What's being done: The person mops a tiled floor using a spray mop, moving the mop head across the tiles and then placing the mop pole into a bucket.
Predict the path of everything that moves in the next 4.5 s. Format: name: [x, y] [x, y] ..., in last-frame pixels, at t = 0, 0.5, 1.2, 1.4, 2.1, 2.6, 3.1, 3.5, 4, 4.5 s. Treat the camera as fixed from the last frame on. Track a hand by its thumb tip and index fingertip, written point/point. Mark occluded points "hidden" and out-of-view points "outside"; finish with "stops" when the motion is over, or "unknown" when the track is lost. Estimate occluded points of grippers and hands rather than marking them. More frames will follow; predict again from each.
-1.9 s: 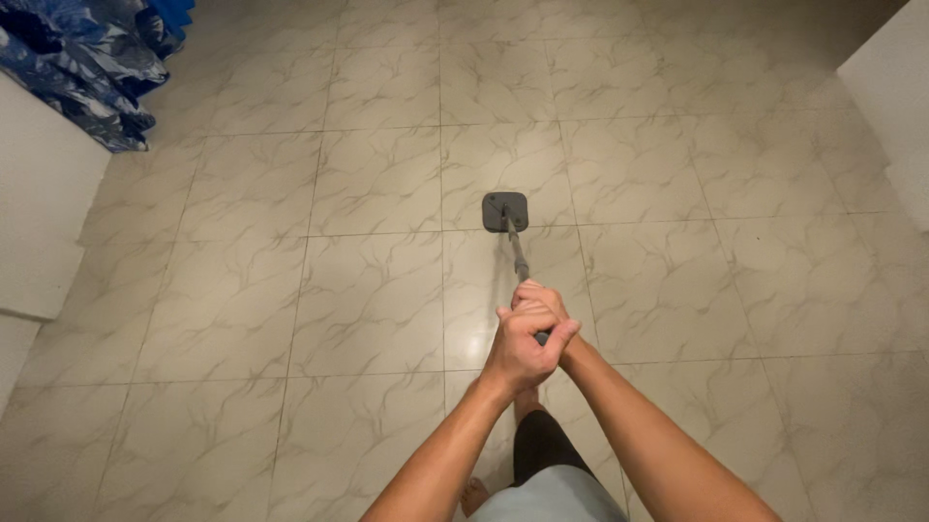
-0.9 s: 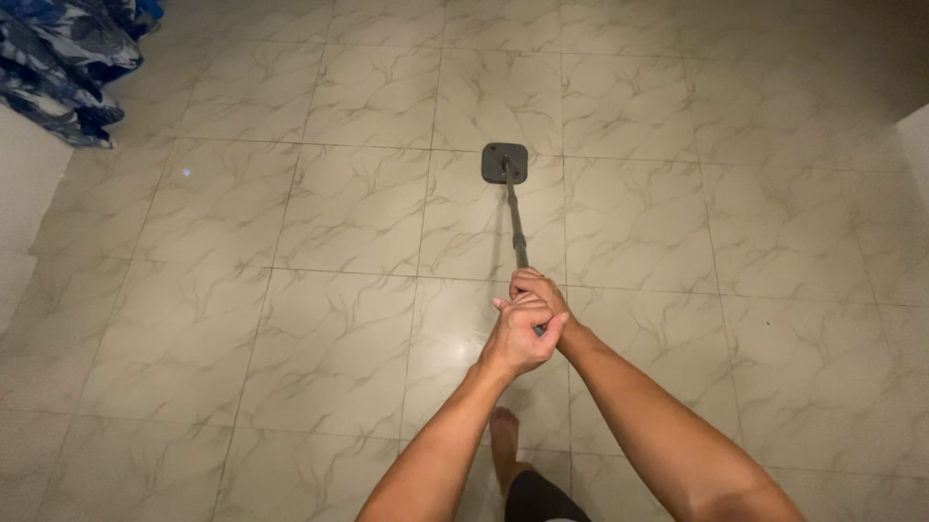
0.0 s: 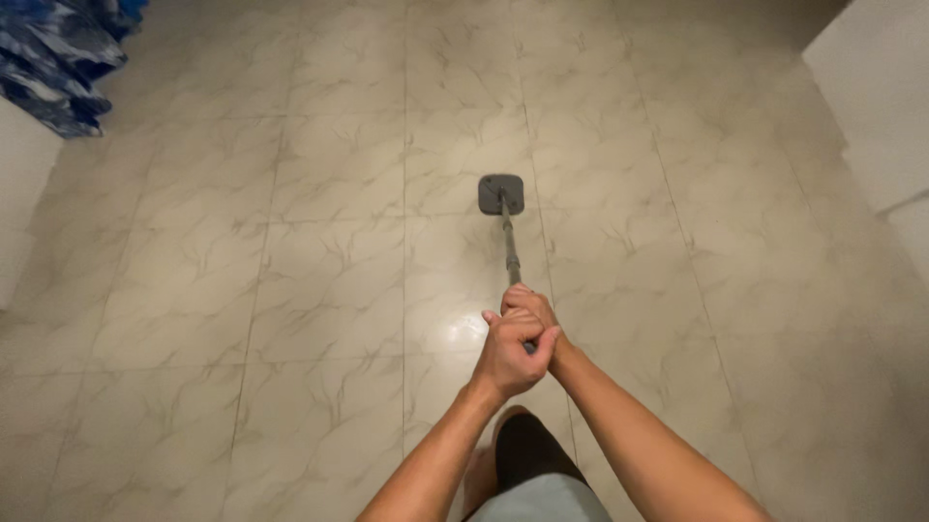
grey flat mop with long pole: [512, 261] [495, 214] [492, 146] [502, 151] [563, 258] [566, 215] [546, 144] [544, 157] [627, 224] [639, 241]
left hand: [554, 330]/[534, 345] [536, 274]/[520, 288] [533, 190]/[521, 205] [547, 195]/[538, 209] [619, 313]/[607, 329] [612, 270]/[600, 283] [583, 191]/[568, 207] [585, 202]/[571, 218] [688, 274]/[669, 293] [709, 298]/[691, 312]
right hand: [485, 313]/[512, 316] [477, 268]/[499, 271] [481, 205]/[499, 195] [490, 212]/[511, 202] [539, 303]/[564, 306] [540, 269]/[562, 271] [523, 205]/[548, 199] [523, 215]/[548, 212] [593, 278]/[619, 281] [605, 293]/[633, 299]

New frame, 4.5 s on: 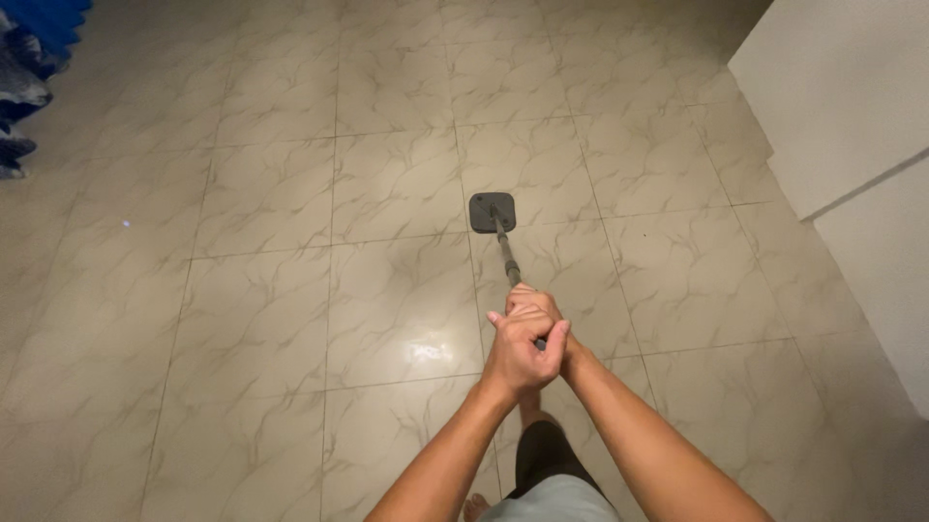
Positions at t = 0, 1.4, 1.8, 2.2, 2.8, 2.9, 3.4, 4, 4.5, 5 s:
grey flat mop with long pole: [511, 267] [531, 206] [574, 265] [589, 253] [602, 161] [602, 157] [607, 194] [641, 299] [636, 215] [612, 179]
left hand: [563, 324]/[548, 339] [579, 253]/[566, 269] [631, 320]/[609, 339] [649, 318]/[631, 332] [651, 215]/[633, 228] [650, 211]/[632, 225] [656, 241]/[640, 257] [696, 361]/[679, 372] [687, 270]/[671, 286] [657, 235]/[641, 247]
right hand: [490, 316]/[518, 321] [510, 256]/[538, 259] [547, 313]/[576, 317] [564, 309]/[592, 313] [577, 222]/[599, 219] [576, 219]/[601, 214] [580, 247]/[604, 249] [604, 345]/[630, 351] [607, 276]/[633, 272] [592, 244]/[608, 235]

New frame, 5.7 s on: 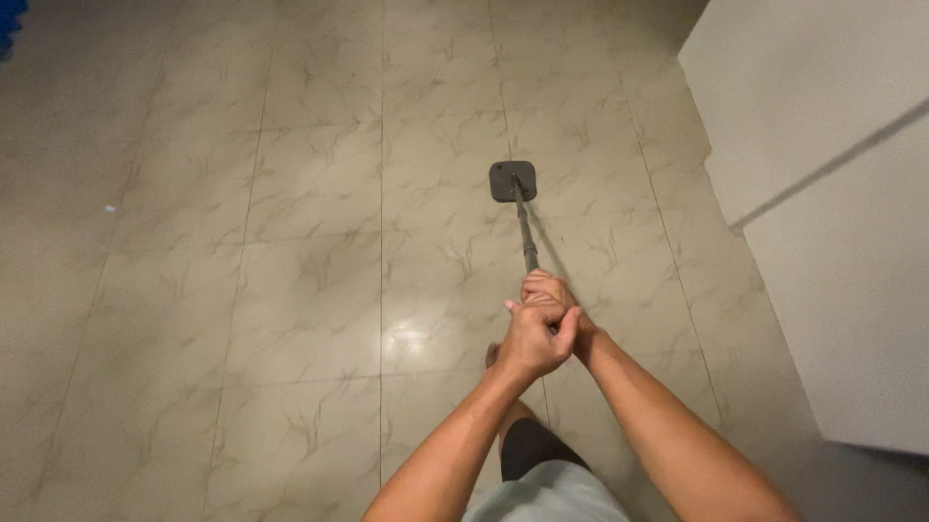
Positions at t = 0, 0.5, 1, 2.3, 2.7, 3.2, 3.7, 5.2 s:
grey flat mop with long pole: [530, 249] [575, 319] [590, 229] [607, 182] [607, 254] [603, 275] [624, 218] [712, 372]
left hand: [575, 314]/[558, 330] [630, 394]/[609, 408] [648, 299]/[631, 307] [741, 183]/[730, 180] [882, 488]/[849, 465] outside [811, 278]/[767, 267] [785, 474]/[755, 474]
right hand: [508, 310]/[535, 309] [543, 374]/[577, 374] [565, 287]/[591, 288] [596, 243]/[610, 236] [583, 317]/[616, 318] [592, 336]/[622, 343] [624, 280]/[647, 279] [675, 418]/[706, 428]

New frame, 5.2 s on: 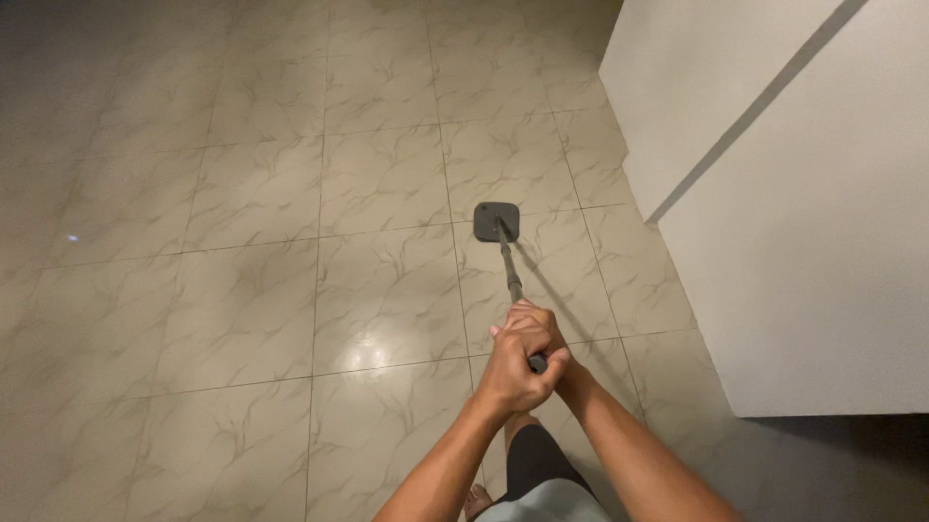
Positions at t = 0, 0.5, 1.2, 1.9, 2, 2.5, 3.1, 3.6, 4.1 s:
grey flat mop with long pole: [514, 281] [527, 232] [524, 152] [541, 220] [540, 239] [540, 243] [536, 147] [546, 168] [559, 234]
left hand: [562, 356]/[541, 360] [571, 304]/[551, 307] [563, 216]/[547, 222] [586, 288]/[567, 296] [592, 309]/[570, 315] [587, 318]/[571, 322] [570, 207]/[560, 215] [580, 216]/[573, 227] [602, 283]/[588, 294]
right hand: [492, 327]/[517, 334] [502, 286]/[525, 291] [508, 217]/[526, 211] [517, 272]/[542, 279] [518, 290]/[543, 298] [520, 294]/[540, 301] [521, 205]/[535, 208] [528, 216]/[547, 223] [536, 275]/[552, 275]

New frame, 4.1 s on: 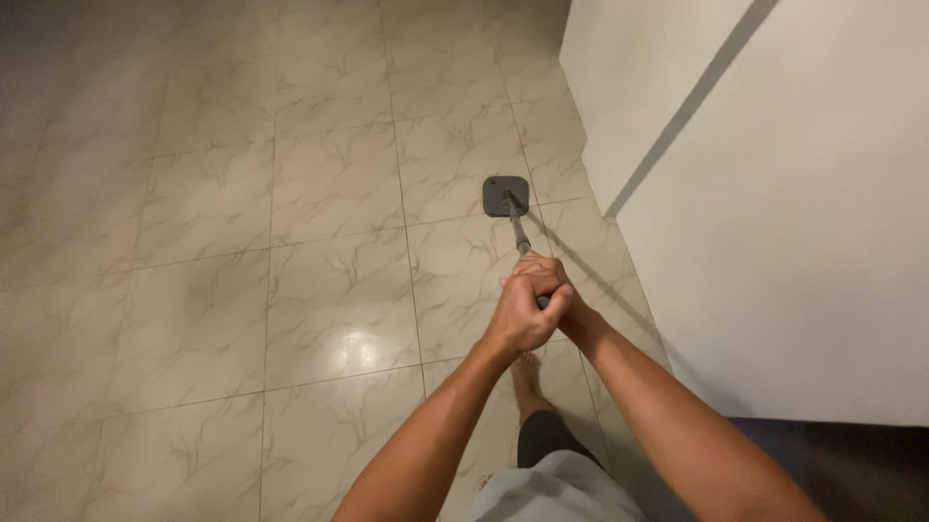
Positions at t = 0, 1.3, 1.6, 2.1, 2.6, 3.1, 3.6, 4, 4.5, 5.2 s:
grey flat mop with long pole: [523, 242] [525, 158] [538, 180] [565, 255] [577, 229] [538, 157] [552, 162] [572, 193] [567, 196] [552, 148]
left hand: [567, 293]/[554, 303] [558, 217]/[550, 225] [572, 237]/[565, 246] [609, 308]/[599, 317] [630, 285]/[622, 290] [580, 210]/[574, 218] [591, 212]/[584, 224] [605, 244]/[596, 256] [599, 249]/[594, 257] [581, 192]/[571, 209]
right hand: [502, 285]/[519, 284] [512, 218]/[526, 217] [521, 239]/[536, 238] [547, 310]/[560, 305] [553, 270]/[573, 282] [525, 214]/[545, 217] [542, 218]/[553, 218] [558, 246]/[565, 250] [551, 252]/[564, 257] [540, 202]/[548, 202]

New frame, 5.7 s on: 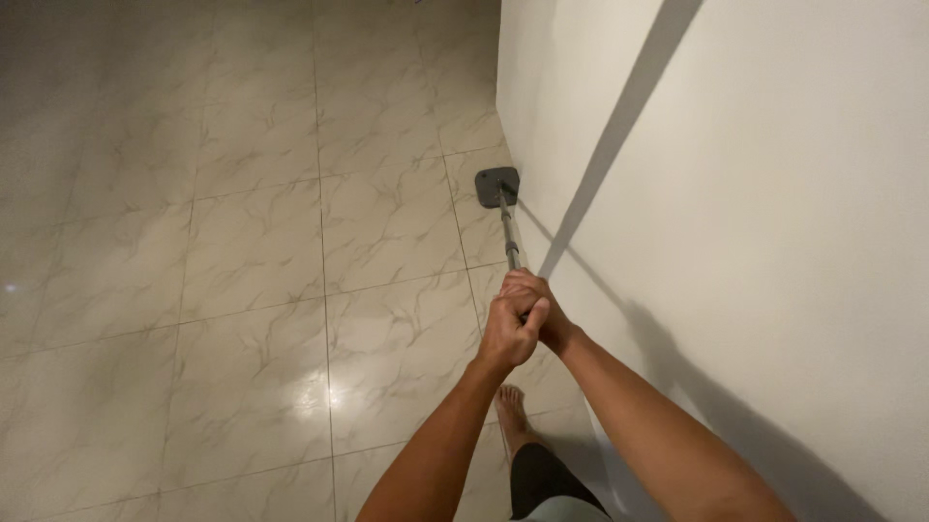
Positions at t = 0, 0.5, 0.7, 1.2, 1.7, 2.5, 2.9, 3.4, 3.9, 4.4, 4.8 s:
grey flat mop with long pole: [511, 248] [516, 252] [505, 237] [487, 219] [524, 268] [571, 305] [544, 272] [576, 313] [670, 446] outside [601, 391]
left hand: [542, 300]/[533, 315] [554, 313]/[550, 319] [545, 296]/[539, 303] [527, 268]/[522, 281] [567, 320]/[556, 335] [622, 367]/[614, 376] [596, 342]/[588, 349] [632, 387]/[623, 399] outside outside [685, 475]/[675, 482]
right hand: [503, 300]/[514, 306] [494, 305]/[509, 311] [487, 290]/[500, 297] [467, 271]/[486, 279] [511, 321]/[529, 325] [546, 353]/[562, 360] [531, 333]/[544, 320] [560, 366]/[586, 380] [635, 489]/[665, 510] outside [590, 437]/[604, 442]

